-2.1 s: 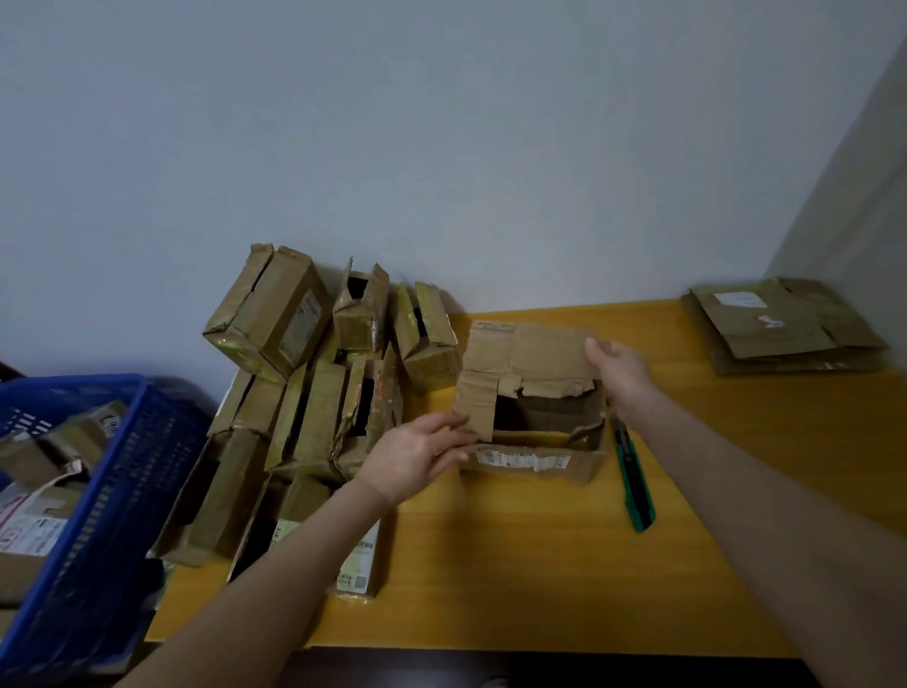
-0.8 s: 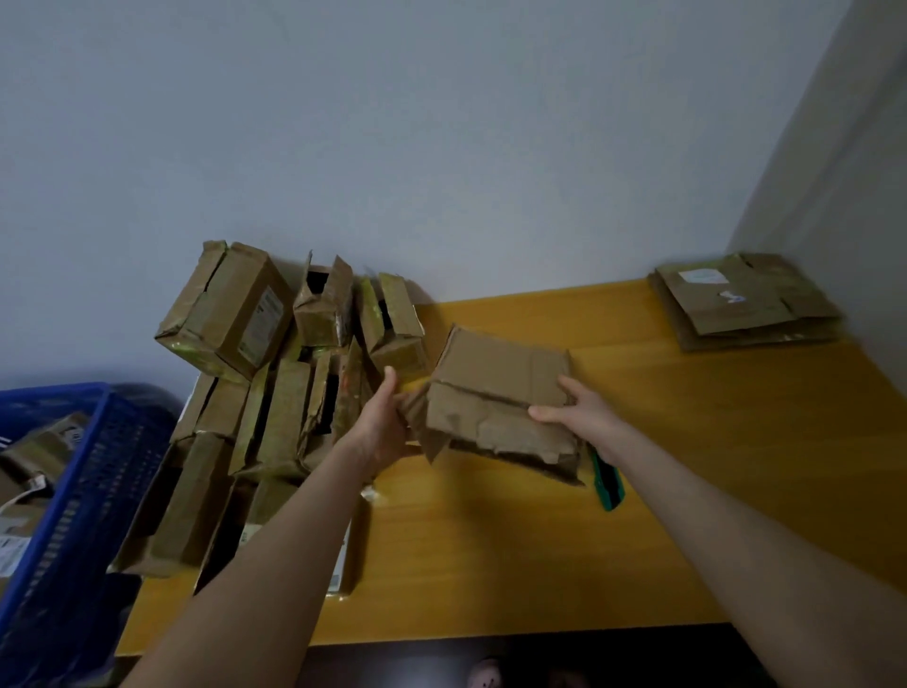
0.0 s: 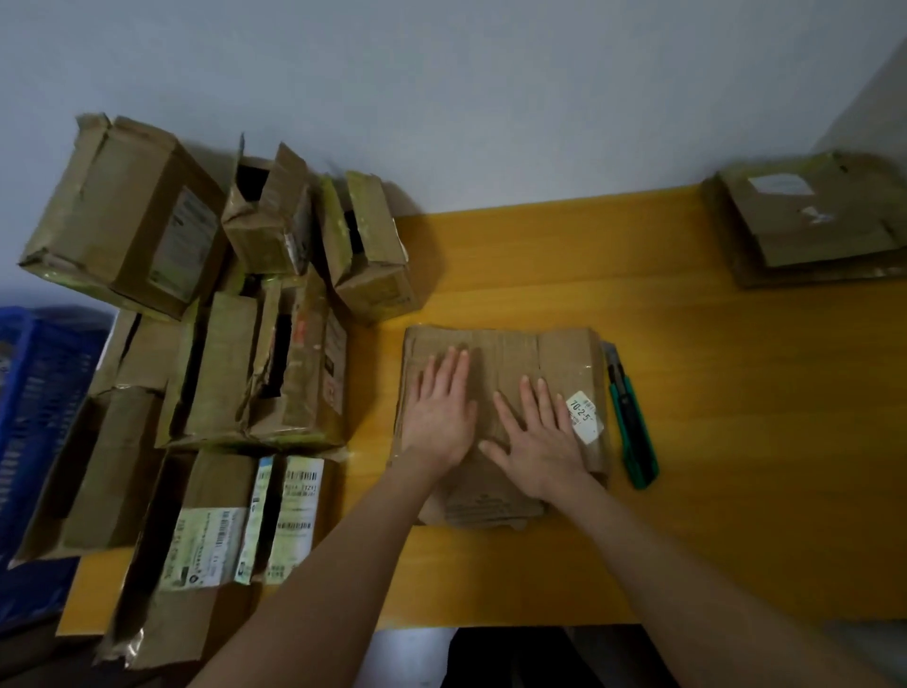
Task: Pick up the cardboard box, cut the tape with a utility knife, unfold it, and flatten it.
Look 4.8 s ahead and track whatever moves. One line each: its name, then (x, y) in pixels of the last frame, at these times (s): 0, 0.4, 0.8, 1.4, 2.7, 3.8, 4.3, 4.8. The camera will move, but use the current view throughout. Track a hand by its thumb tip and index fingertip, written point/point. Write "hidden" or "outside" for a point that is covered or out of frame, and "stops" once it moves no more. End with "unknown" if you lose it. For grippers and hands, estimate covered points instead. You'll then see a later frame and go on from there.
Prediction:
wide brown cardboard box with small white sticker: (499, 420) (498, 415) (499, 413) (497, 411) (494, 422) (864, 377) outside outside
left hand: (471, 393)/(461, 345) (494, 400)/(483, 360) (499, 407)/(480, 364) (492, 382)/(479, 340) (476, 422)/(457, 376) (678, 346)/(643, 312) (840, 372)/(806, 344) (716, 362)/(698, 323)
right hand: (479, 435)/(498, 383) (521, 402)/(525, 362) (511, 405)/(526, 364) (502, 372)/(510, 333) (489, 421)/(503, 380) (878, 357)/outside (866, 457)/(872, 355) (797, 369)/(812, 304)

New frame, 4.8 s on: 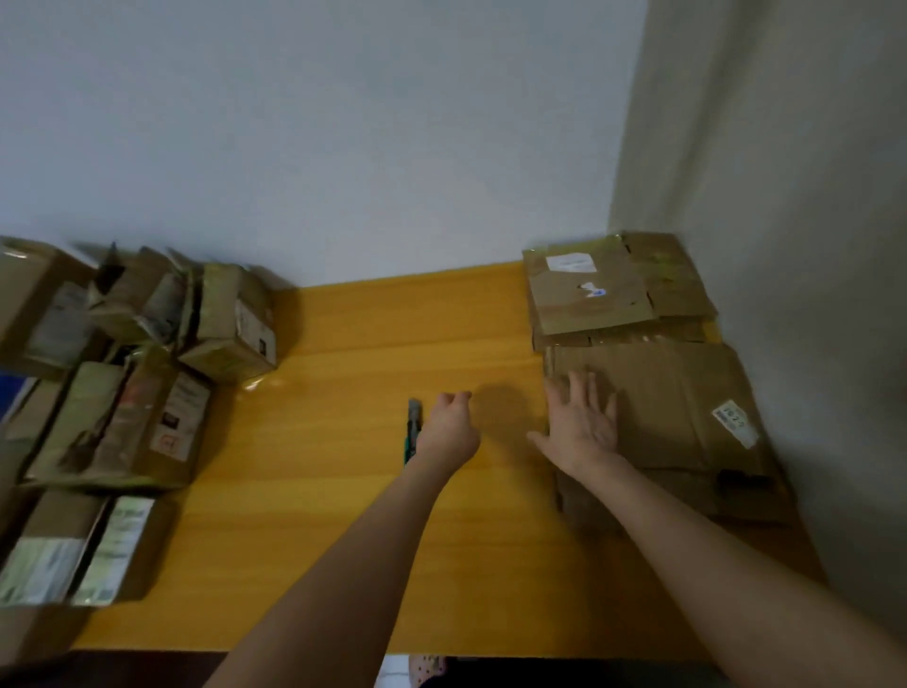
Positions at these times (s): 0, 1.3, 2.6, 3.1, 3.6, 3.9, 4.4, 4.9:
wide brown cardboard box with small white sticker: (659, 423) hidden (552, 447) stops
narrow taped cardboard box with 060 label: (153, 421) (178, 410) (295, 433) (289, 430) (268, 434) (232, 388) (241, 391) (262, 405)
green utility knife: (412, 430) (412, 430) (412, 430) (400, 445) (318, 448) (264, 429) (228, 419) (230, 456)
left hand: (466, 421)/(464, 386) (64, 433)/(60, 394) (238, 435)/(217, 380) (251, 431)/(229, 379) (189, 454)/(190, 430) (104, 430)/(123, 397) (110, 403)/(132, 377) (183, 469)/(169, 385)
right hand: (525, 427)/(549, 371) (95, 408)/(173, 390) (288, 437)/(311, 431) (377, 488)/(392, 467) (280, 463)/(300, 476) (206, 418)/(226, 423) (151, 429)/(187, 410) (172, 458)/(192, 449)

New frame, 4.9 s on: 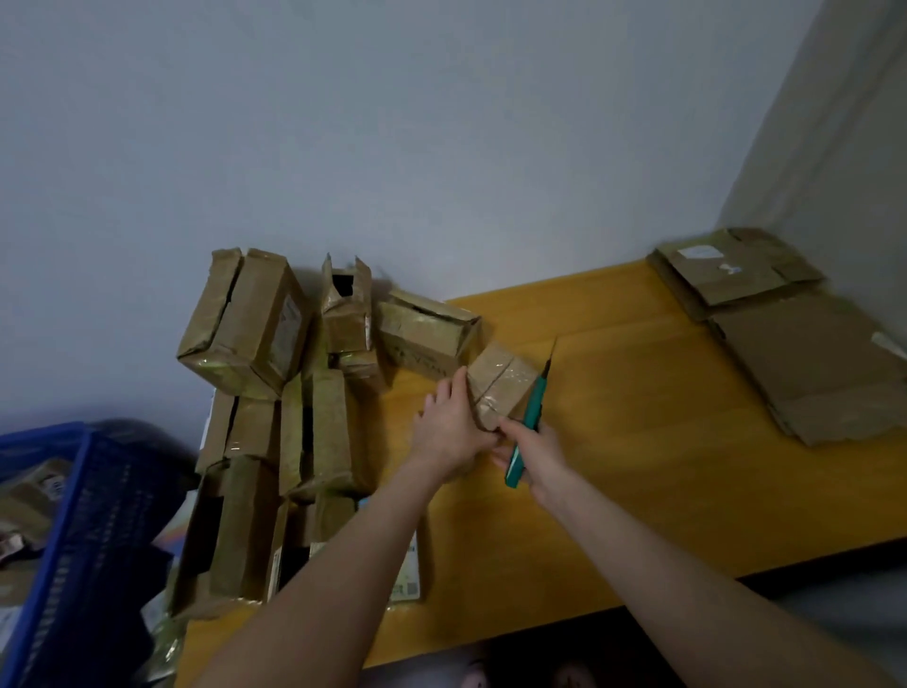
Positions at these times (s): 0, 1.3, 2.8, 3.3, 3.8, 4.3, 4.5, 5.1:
narrow taped cardboard box with 060 label: (492, 390) (477, 424) (499, 418) (495, 426) (490, 434) stops
green utility knife: (530, 418) (602, 454) (593, 440) (526, 391) (523, 395) (521, 404) (518, 415) (514, 426)
left hand: (500, 432)/(460, 361) (486, 451)/(489, 385) (517, 428)/(494, 377) (480, 385)/(448, 379) (470, 399)/(445, 382) (471, 393)/(450, 381) (471, 392)/(450, 380) (465, 396)/(449, 388)
right hand: (496, 421)/(500, 415) (574, 444)/(571, 422) (570, 428)/(574, 419) (514, 398)/(511, 370) (512, 396)/(512, 369) (522, 418)/(518, 379) (522, 430)/(514, 386) (527, 437)/(511, 400)

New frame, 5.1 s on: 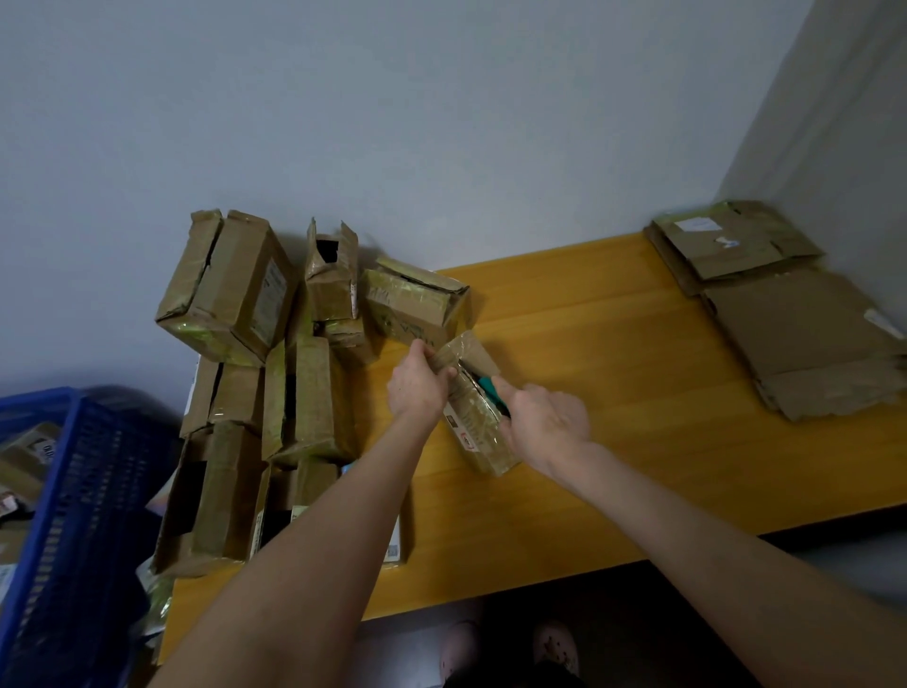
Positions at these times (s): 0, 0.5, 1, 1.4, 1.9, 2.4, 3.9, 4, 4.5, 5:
narrow taped cardboard box with 060 label: (476, 403) (468, 394) (445, 416) (426, 437) (419, 406) (423, 400) (459, 407) (462, 408) (481, 414) (472, 418)
green utility knife: (490, 392) (538, 424) (541, 395) (527, 406) (538, 391) (567, 424) (548, 389) (541, 359) (583, 422) (583, 422)
left hand: (449, 365)/(432, 357) (429, 370)/(412, 365) (435, 393)/(420, 334) (464, 428)/(473, 368) (463, 439)/(468, 357) (458, 420)/(459, 353) (454, 390)/(437, 358) (458, 387)/(441, 358) (486, 399)/(465, 350) (452, 389)/(454, 391)
right hand: (508, 406)/(494, 369) (543, 433)/(538, 418) (523, 397)/(523, 393) (506, 414)/(503, 414) (514, 399)/(509, 399) (524, 428)/(523, 404) (557, 416)/(567, 387) (535, 390)/(544, 380) (488, 407)/(491, 413) (493, 407)/(492, 411)

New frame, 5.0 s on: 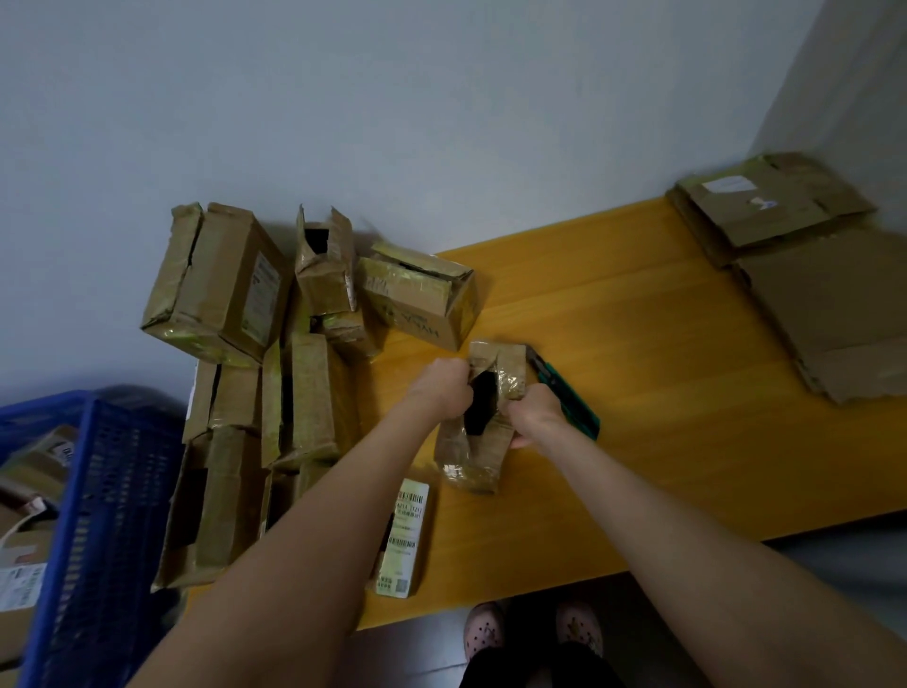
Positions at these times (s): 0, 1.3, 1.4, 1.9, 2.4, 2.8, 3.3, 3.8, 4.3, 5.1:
narrow taped cardboard box with 060 label: (480, 416) (485, 405) (491, 401) (511, 382) (505, 382) (499, 343) (515, 300) (514, 285) (481, 291) (524, 305)
left hand: (457, 385)/(460, 386) (459, 337)/(460, 351) (467, 336)/(465, 354) (495, 331)/(485, 325) (472, 328)/(466, 340) (495, 270)/(474, 258) (443, 310)/(434, 292) (429, 259)/(445, 283) (424, 321)/(426, 289) (453, 326)/(451, 308)
right hand: (502, 403)/(502, 406) (522, 405)/(518, 401) (520, 397)/(526, 389) (554, 345)/(553, 343) (552, 349)/(580, 309) (574, 288)/(577, 320) (610, 277)/(603, 304) (604, 330)/(590, 283) (633, 277)/(626, 256) (575, 335)/(603, 305)

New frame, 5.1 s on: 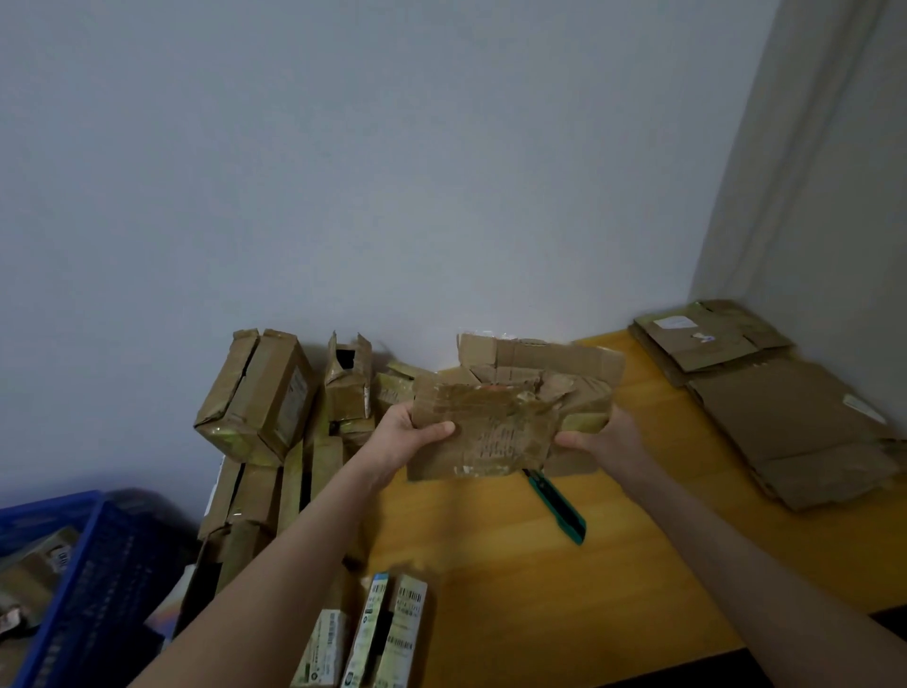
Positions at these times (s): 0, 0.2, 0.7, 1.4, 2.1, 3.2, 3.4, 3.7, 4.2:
narrow taped cardboard box with 060 label: (510, 411) (523, 405) (516, 424) (497, 419) (509, 470) (502, 514) stops
left hand: (455, 426)/(454, 413) (445, 383)/(457, 385) (445, 386)/(439, 404) (420, 387)/(431, 394) (466, 458)/(459, 472) (460, 510)/(436, 498) (453, 511)/(423, 475) (485, 500)/(476, 475) (489, 501)/(474, 472)
right hand: (551, 436)/(571, 413) (569, 448)/(576, 417) (598, 424)/(602, 403) (577, 433)/(571, 418) (559, 467)/(563, 456) (543, 486)/(552, 452) (497, 510)/(506, 464) (499, 509)/(508, 476) (497, 506)/(507, 480)

